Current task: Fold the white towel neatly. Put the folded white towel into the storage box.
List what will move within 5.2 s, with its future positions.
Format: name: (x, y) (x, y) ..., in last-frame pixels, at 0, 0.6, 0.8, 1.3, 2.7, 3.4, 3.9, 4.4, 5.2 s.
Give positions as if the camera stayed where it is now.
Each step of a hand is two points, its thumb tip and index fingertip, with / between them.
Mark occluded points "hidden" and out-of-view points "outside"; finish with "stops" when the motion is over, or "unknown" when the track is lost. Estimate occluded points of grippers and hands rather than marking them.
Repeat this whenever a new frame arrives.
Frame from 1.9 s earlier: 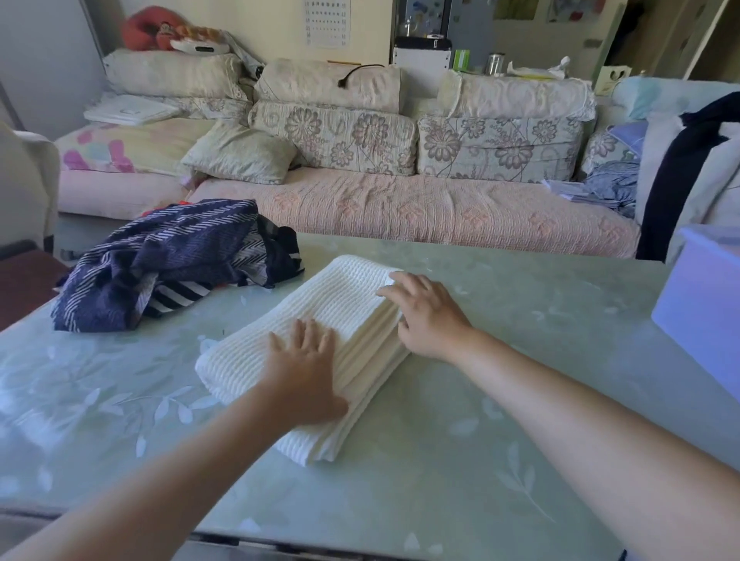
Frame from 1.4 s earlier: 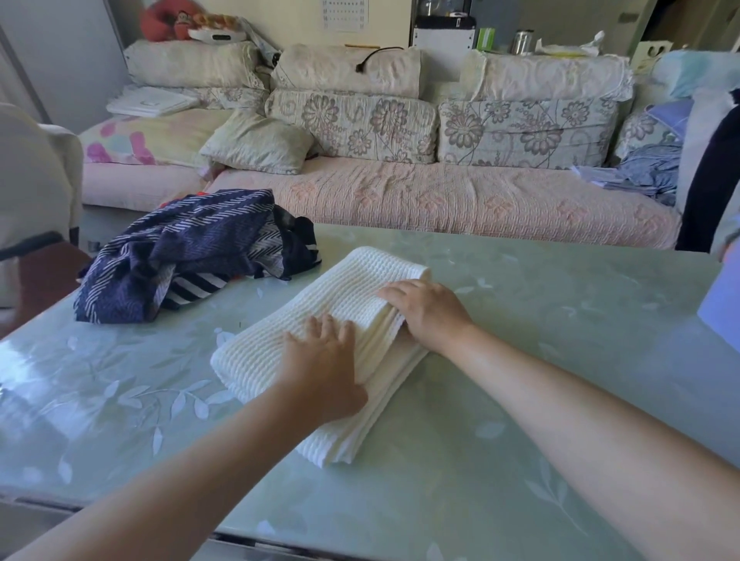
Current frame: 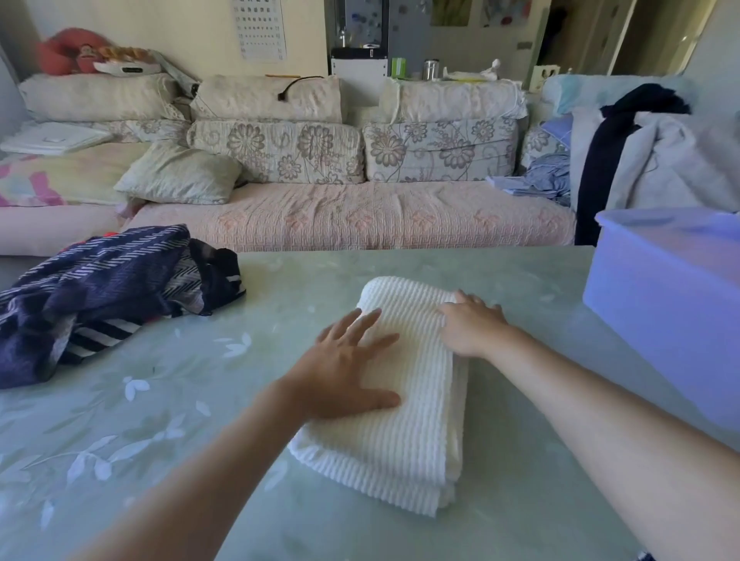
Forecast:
white knitted towel: (393, 391) (551, 393) (559, 393) (550, 394) (567, 398) outside outside (737, 326) (721, 336)
left hand: (399, 399)/(398, 332) (534, 374)/(522, 325) (484, 309)/(489, 283) (516, 315)/(501, 290) (502, 350)/(472, 312) outside (731, 265)/(703, 256) (697, 252)/(685, 250) (657, 229)/(647, 212)
right hand: (448, 326)/(439, 312) (546, 337)/(519, 308) (552, 342)/(536, 316) (570, 352)/(562, 328) (555, 350)/(564, 309) outside outside (707, 305)/(703, 277) (666, 275)/(671, 267)

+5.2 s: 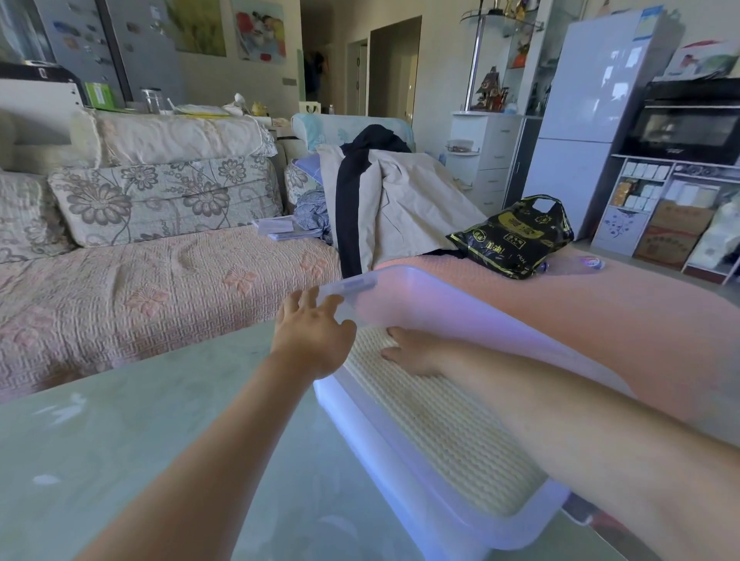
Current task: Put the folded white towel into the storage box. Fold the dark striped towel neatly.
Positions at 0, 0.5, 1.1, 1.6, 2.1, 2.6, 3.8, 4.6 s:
white knitted towel: (434, 422) (429, 423) (427, 398) (431, 392) (427, 399) stops
left hand: (345, 317)/(339, 291) (346, 317)/(342, 297) (395, 328)/(389, 320) (367, 352)/(360, 319) outside unknown
right hand: (383, 349)/(391, 331) (387, 346)/(388, 348) (441, 444)/(443, 377) (413, 367)/(421, 375) outside unknown

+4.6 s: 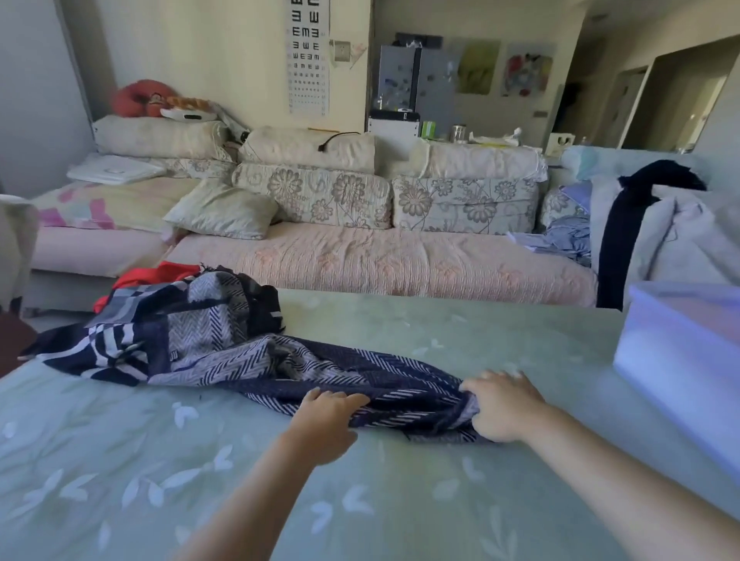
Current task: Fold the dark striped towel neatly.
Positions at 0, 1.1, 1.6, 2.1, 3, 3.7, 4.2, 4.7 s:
navy herringbone striped towel: (341, 379) (368, 413) (377, 413) (385, 436) (390, 437) (398, 475) (397, 497) (402, 459)
left hand: (354, 427)/(366, 390) (355, 406)/(360, 389) (366, 418)/(371, 390) (361, 403)/(363, 389) (398, 394)/(401, 394) (383, 508)/(384, 515) (370, 434)/(382, 433) (367, 351)/(376, 347)
right hand: (480, 412)/(460, 391) (506, 360)/(500, 355) (435, 392)/(398, 371) (548, 389)/(542, 378) (519, 382)/(499, 364) (476, 525)/(481, 518) (438, 459)/(436, 454) (444, 379)/(456, 394)

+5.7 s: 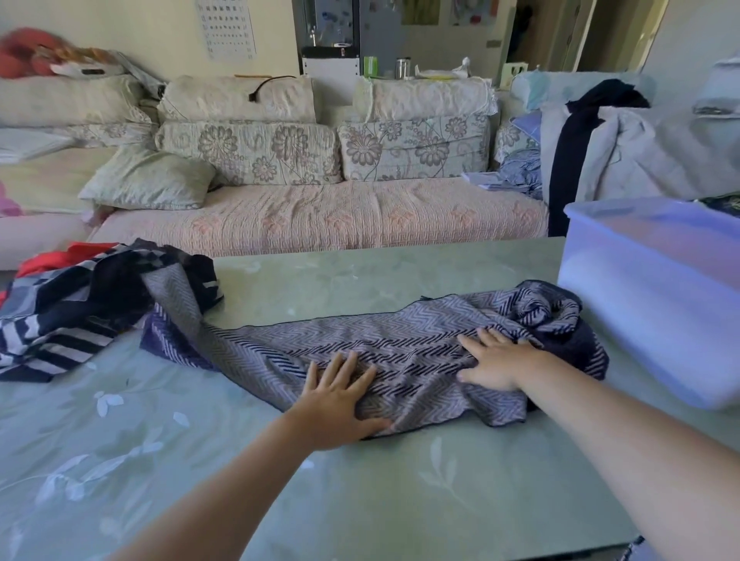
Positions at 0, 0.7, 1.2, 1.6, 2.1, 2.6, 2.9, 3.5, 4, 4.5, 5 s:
navy herringbone striped towel: (393, 364) (398, 364) (384, 380) (352, 382) (325, 392) (296, 391) (293, 392) (289, 378) (282, 383) (174, 433) (226, 410)
left hand: (392, 423)/(376, 363) (292, 411)/(237, 366) (138, 398)/(154, 385) (87, 399)/(105, 364) (128, 399)/(107, 398) outside (76, 405)/(100, 382) (99, 377)/(89, 351) (54, 392)/(56, 372) outside (26, 377)/(34, 363)
right hand: (459, 373)/(460, 333) (335, 445)/(329, 361) (241, 404)/(239, 381) (155, 435)/(166, 428) (155, 381)/(162, 393) (170, 384)/(184, 356) (149, 398)/(168, 360) (146, 371)/(161, 339) (158, 366)/(167, 343) (24, 374)/outside (122, 322)/(108, 327)

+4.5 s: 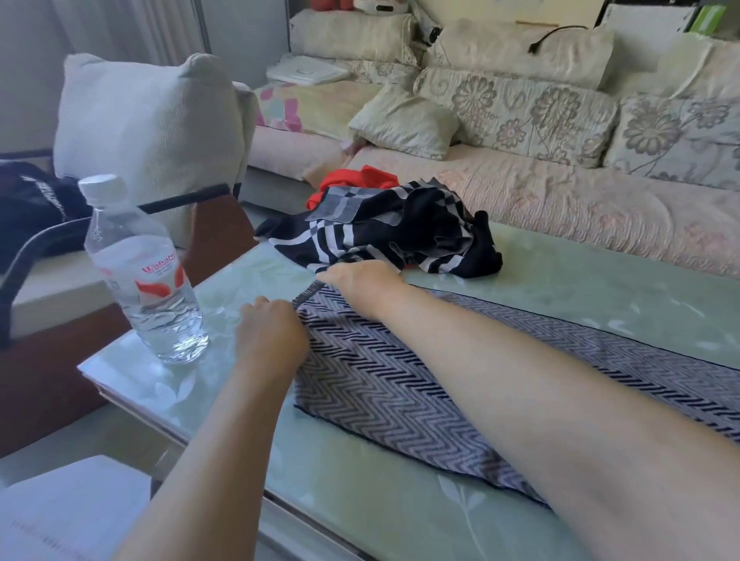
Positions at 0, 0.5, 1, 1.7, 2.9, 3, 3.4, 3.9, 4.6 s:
navy herringbone striped towel: (462, 399) (571, 421) outside outside outside outside outside (651, 452) (511, 401)
left hand: (288, 323)/(285, 323) (395, 291)/(397, 279) outside (726, 523)/(709, 452) outside (738, 456)/(723, 411) (529, 381)/(518, 367) (528, 379)/(534, 349) (365, 322)/(365, 322)
right hand: (351, 278)/(315, 264) (464, 265)/(446, 265) outside outside outside outside (583, 327)/(542, 315) (538, 293)/(525, 300) (413, 298)/(410, 253)

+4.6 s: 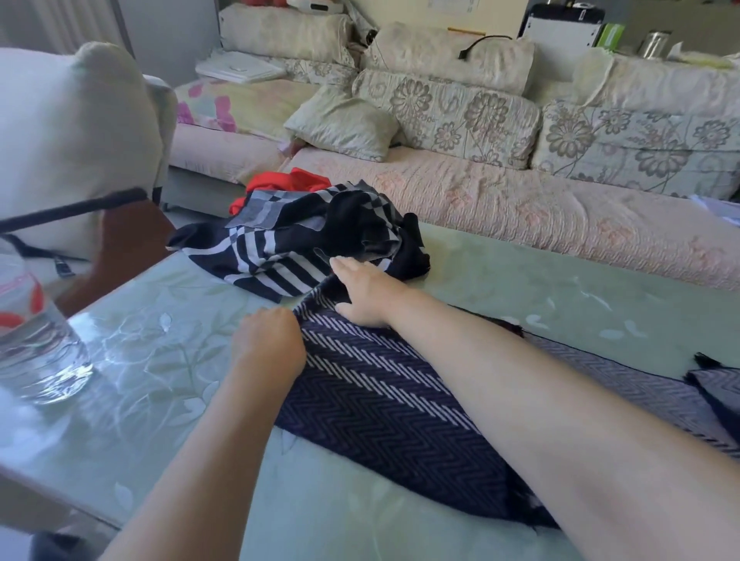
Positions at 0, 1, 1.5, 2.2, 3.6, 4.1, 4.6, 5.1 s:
navy herringbone striped towel: (434, 405) (533, 413) (587, 442) (604, 459) (652, 469) (635, 474) (522, 433) (404, 400)
left hand: (280, 336)/(281, 336) (672, 511)/(651, 492) outside outside outside (632, 418)/(616, 379) (357, 344)/(348, 328) (272, 346)/(266, 345)
right hand: (337, 305)/(334, 259) (733, 507)/(693, 492) outside outside outside (716, 452)/(686, 411) (431, 327)/(411, 311) (350, 284)/(313, 277)

